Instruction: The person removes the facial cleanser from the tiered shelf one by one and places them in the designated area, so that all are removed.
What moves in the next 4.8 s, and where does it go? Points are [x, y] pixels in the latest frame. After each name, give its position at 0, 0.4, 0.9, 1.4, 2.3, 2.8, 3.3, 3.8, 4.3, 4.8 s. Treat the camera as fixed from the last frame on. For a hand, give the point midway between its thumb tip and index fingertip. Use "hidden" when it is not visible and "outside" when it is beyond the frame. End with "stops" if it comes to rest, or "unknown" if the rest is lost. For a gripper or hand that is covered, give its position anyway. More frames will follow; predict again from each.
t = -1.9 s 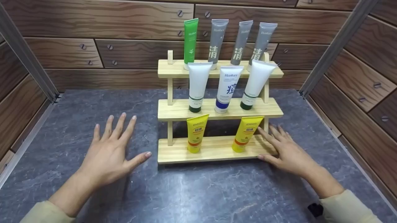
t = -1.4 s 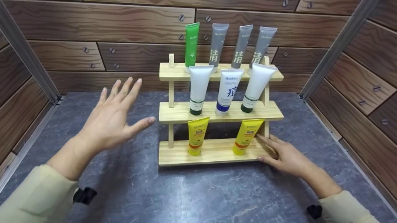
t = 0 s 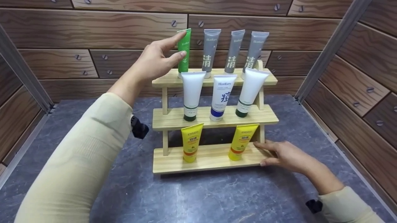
green tube with white cap: [184, 52] [183, 51] [159, 53] [118, 73] [120, 115] [127, 122] [136, 125] [139, 127] [141, 130] [141, 132]
left hand: [193, 48] [193, 50] [167, 47] [125, 66] [127, 105] [134, 113] [143, 116] [147, 118] [149, 121] [149, 123]

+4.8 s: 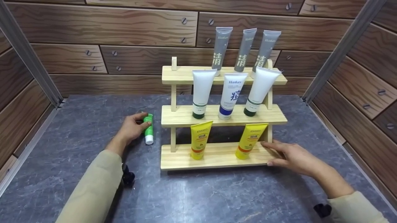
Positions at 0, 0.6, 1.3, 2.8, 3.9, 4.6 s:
left hand: [156, 120] [156, 121] [154, 122] [178, 55] [232, 50] [228, 55]

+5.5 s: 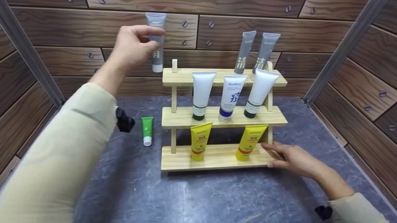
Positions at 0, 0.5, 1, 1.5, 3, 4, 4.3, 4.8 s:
gray tube with white cap: [157, 42] [128, 57] [121, 73] [121, 89] [134, 125] [135, 128] stops
left hand: [169, 45] [141, 59] [133, 71] [132, 85] [144, 122] [145, 125] stops

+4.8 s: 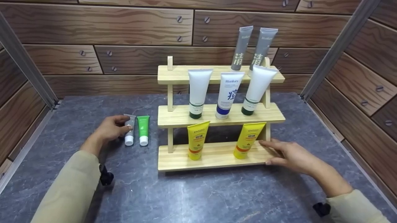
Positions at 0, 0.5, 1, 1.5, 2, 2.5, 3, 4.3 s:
left hand: [139, 125] [136, 126] [132, 119] [129, 106] [137, 86] [166, 58] [218, 39] [254, 52]

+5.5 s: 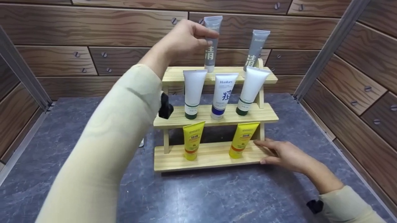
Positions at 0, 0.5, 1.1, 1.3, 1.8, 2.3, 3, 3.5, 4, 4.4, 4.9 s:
gray tube with white cap: [212, 44] [167, 40] [127, 56] [118, 62] [100, 78] [91, 93] [91, 109] [95, 115] [99, 119] [101, 123] [105, 125]
left hand: [219, 46] [176, 39] [137, 51] [128, 57] [111, 71] [103, 85] [103, 102] [108, 108] [111, 112] [113, 116] [116, 118]

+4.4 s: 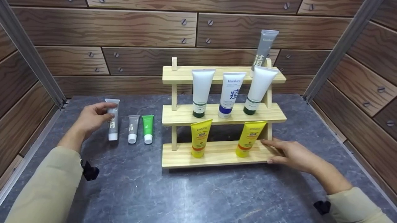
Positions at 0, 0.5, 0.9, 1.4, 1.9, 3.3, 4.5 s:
gray tube with white cap: [113, 120] [116, 122] [119, 125] [118, 127] stops
left hand: [124, 113] [127, 115] [130, 120] [129, 121] [128, 123] [126, 125] [124, 109]

